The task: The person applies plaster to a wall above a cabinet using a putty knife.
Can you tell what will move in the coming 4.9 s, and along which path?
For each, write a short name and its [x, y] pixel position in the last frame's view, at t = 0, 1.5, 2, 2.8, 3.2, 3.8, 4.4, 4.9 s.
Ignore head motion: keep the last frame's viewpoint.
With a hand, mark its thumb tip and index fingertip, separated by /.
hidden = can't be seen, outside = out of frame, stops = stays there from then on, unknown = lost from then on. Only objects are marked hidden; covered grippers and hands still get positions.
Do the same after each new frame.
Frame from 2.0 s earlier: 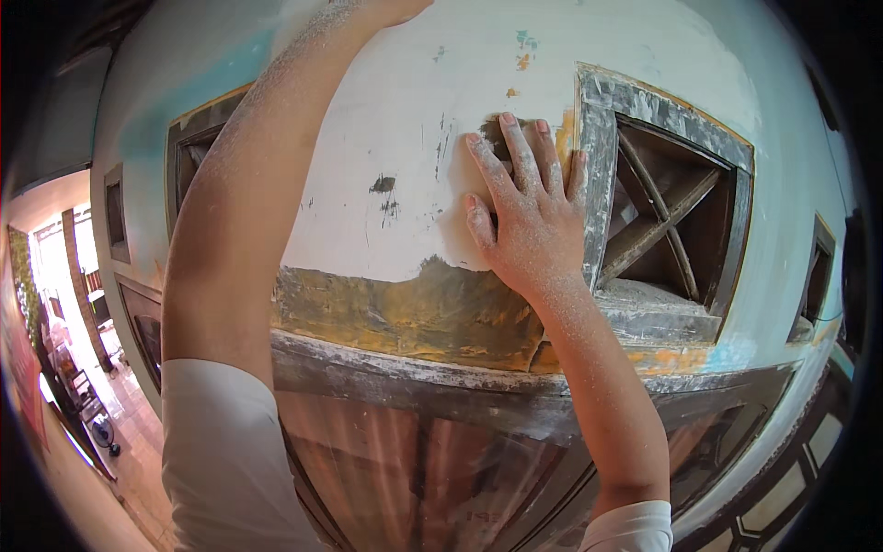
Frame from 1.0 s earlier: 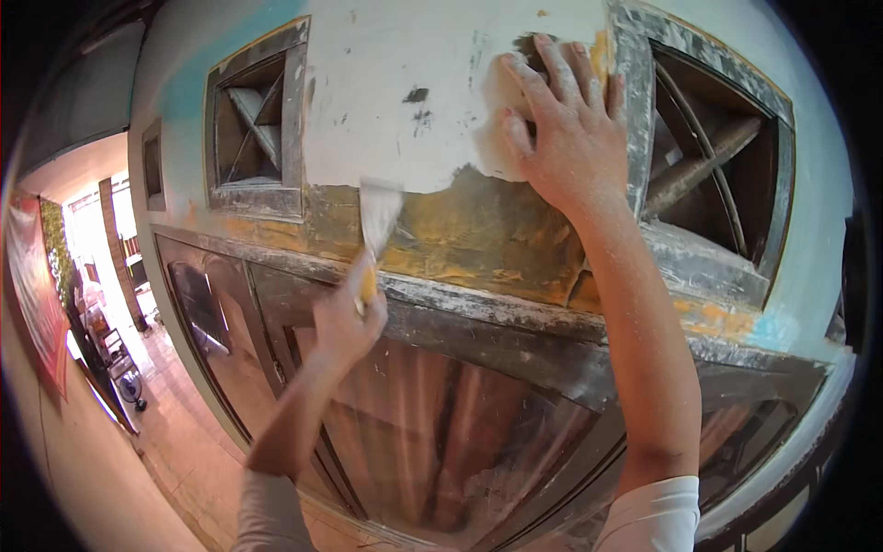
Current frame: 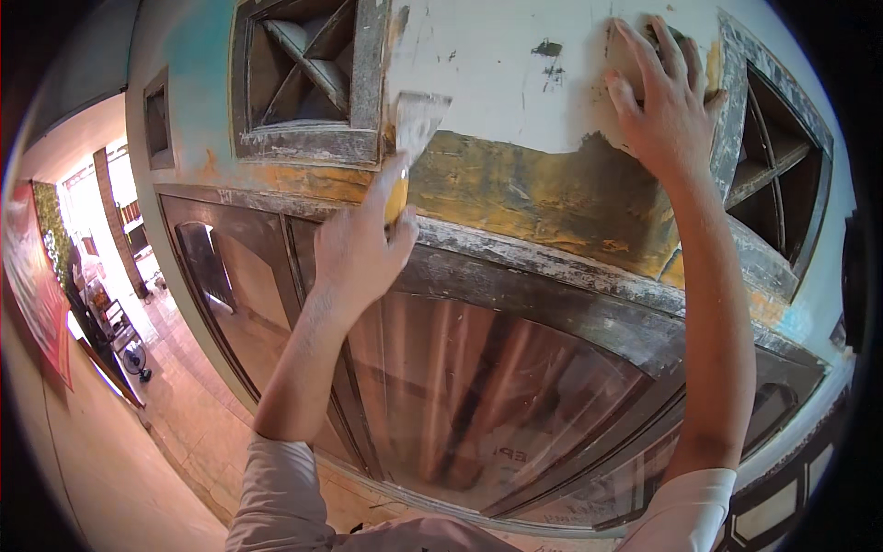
putty knife with yellow handle: [408, 152] [416, 159] [416, 160] [430, 149] [425, 138] [432, 143] [427, 178] [432, 180]
left hand: [405, 221]/[398, 161] [408, 228]/[403, 159] [414, 231]/[405, 156] [422, 218]/[420, 154] [417, 209]/[416, 146] [418, 209]/[422, 150] [419, 225]/[416, 166] [419, 242]/[419, 183]

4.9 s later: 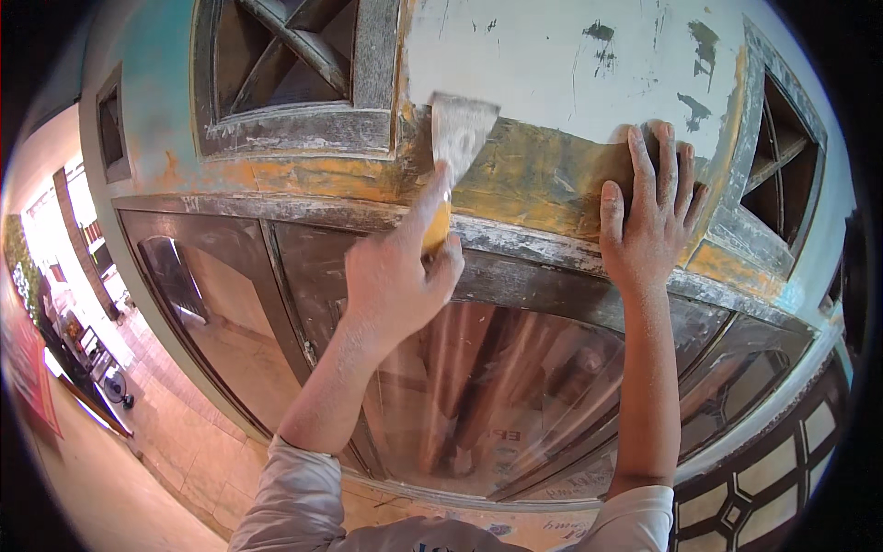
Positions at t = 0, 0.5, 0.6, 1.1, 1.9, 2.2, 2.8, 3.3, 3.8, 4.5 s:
putty knife with yellow handle: [450, 168] [450, 127] [462, 154] [479, 132] hidden hidden hidden [424, 116] [439, 42] hidden
left hand: [438, 240]/[435, 172] [452, 202]/[436, 124] [468, 228]/[447, 147] [470, 203]/[468, 129] outside outside outside [428, 189]/[401, 96] [449, 118]/[416, 34] outside
right hand: [612, 180]/[628, 130] [610, 184]/[627, 134] [607, 189]/[624, 139] [598, 194]/[615, 143] [674, 70]/[683, 27] unknown

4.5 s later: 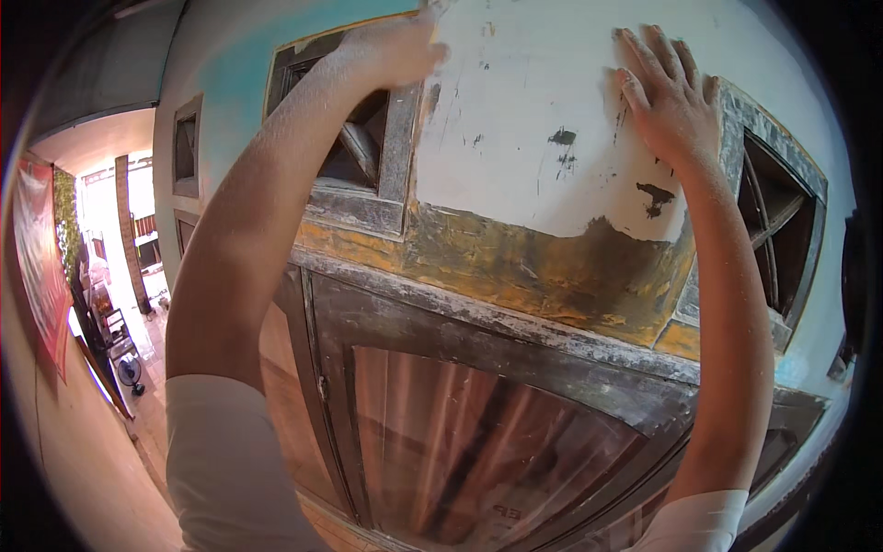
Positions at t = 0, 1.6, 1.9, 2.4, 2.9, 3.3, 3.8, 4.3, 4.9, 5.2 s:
putty knife with yellow handle: hidden hidden [492, 72] [626, 268] [600, 362] [585, 323] [590, 296] stops
left hand: [441, 54]/[431, 15] [401, 15]/[386, 8] [502, 128]/[497, 67] [577, 358]/[603, 277] [519, 152]/[538, 108] [523, 153]/[537, 105] [523, 151]/[540, 105] [511, 152]/[521, 99] [521, 152]/[535, 103] [506, 152]/[521, 100]
right hand: [630, 78]/[634, 36] [628, 89]/[634, 46] [611, 162]/[616, 112] [594, 333]/[610, 277] [589, 395]/[598, 357] [562, 365]/[545, 351] [566, 330]/[555, 322] [569, 329]/[562, 320] [571, 327]/[563, 320] [564, 322]/[560, 313]

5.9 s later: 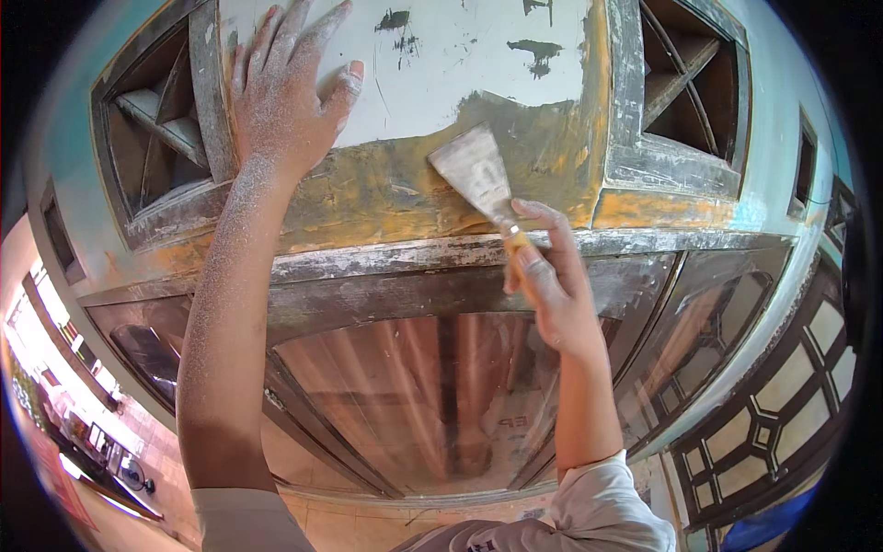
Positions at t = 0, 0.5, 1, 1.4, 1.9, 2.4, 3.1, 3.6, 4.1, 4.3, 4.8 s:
putty knife with yellow handle: [499, 214] [515, 168] [515, 169] [507, 172] [507, 162] [507, 162] [484, 184] [473, 181] [479, 183] [511, 174] [557, 178]
right hand: [525, 248]/[508, 206] [562, 190]/[536, 176] [560, 197]/[532, 181] [552, 206]/[523, 178] [557, 194]/[525, 176] [554, 194]/[524, 175] [475, 225]/[452, 207] [461, 223]/[445, 205] [471, 229]/[454, 210] [499, 220]/[480, 202] [566, 227]/[543, 207]

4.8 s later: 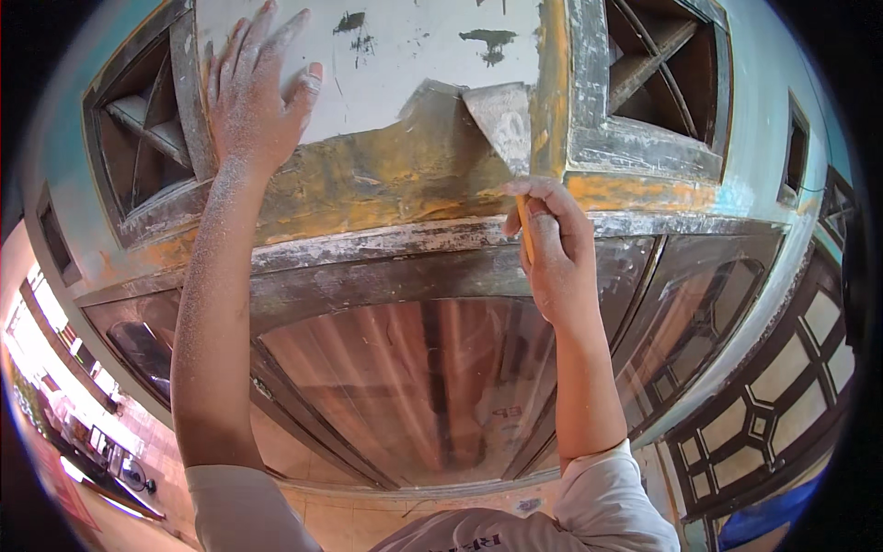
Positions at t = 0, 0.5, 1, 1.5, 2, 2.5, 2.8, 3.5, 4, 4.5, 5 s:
putty knife with yellow handle: [519, 166] [536, 160] [555, 51] [559, 62] outside outside outside outside outside hidden hidden
left hand: [312, 64]/[309, 15] [303, 79]/[302, 27] [322, 89]/[314, 31] [336, 89]/[332, 29] [330, 97]/[324, 34] unknown
right hand: [530, 213]/[506, 194] [543, 194]/[522, 181] [568, 63]/[545, 50] [559, 120]/[557, 69] [541, 11]/outside [505, 22]/outside outside outside outside outside outside

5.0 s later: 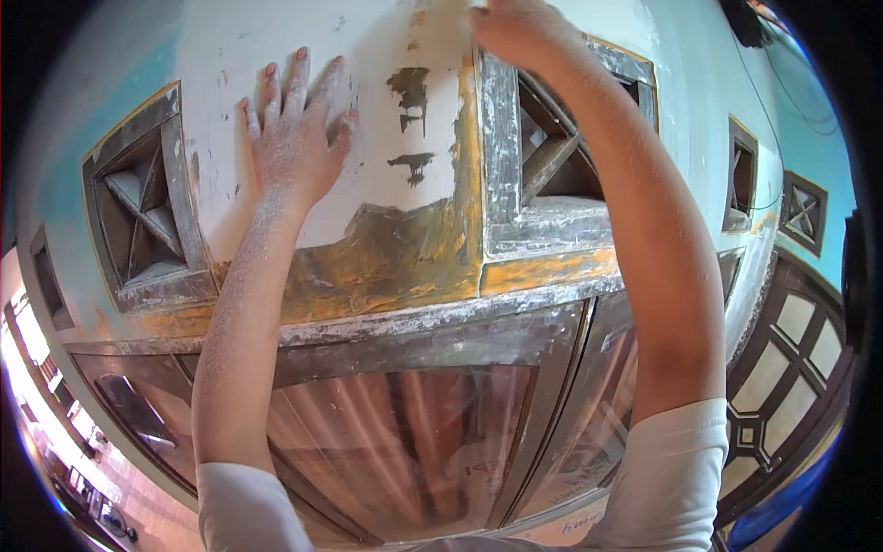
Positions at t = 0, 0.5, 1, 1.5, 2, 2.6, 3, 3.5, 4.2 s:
putty knife with yellow handle: hidden hidden hidden hidden hidden hidden [323, 40] [299, 52] hidden
left hand: [341, 115]/[337, 60] [346, 123]/[342, 69] [346, 123]/[342, 70] [348, 126]/[344, 74] [300, 70]/[297, 21] [321, 77]/[305, 21] [352, 104]/[299, 26] [302, 79]/[283, 40] [234, 34]/[215, 31]
right hand: [475, 9]/outside [566, 26]/[578, 18] [627, 72]/[643, 58] [593, 63]/[592, 37] [509, 30]/[522, 12] outside [325, 49]/[338, 36] [394, 61]/[385, 20] [399, 66]/[394, 20]

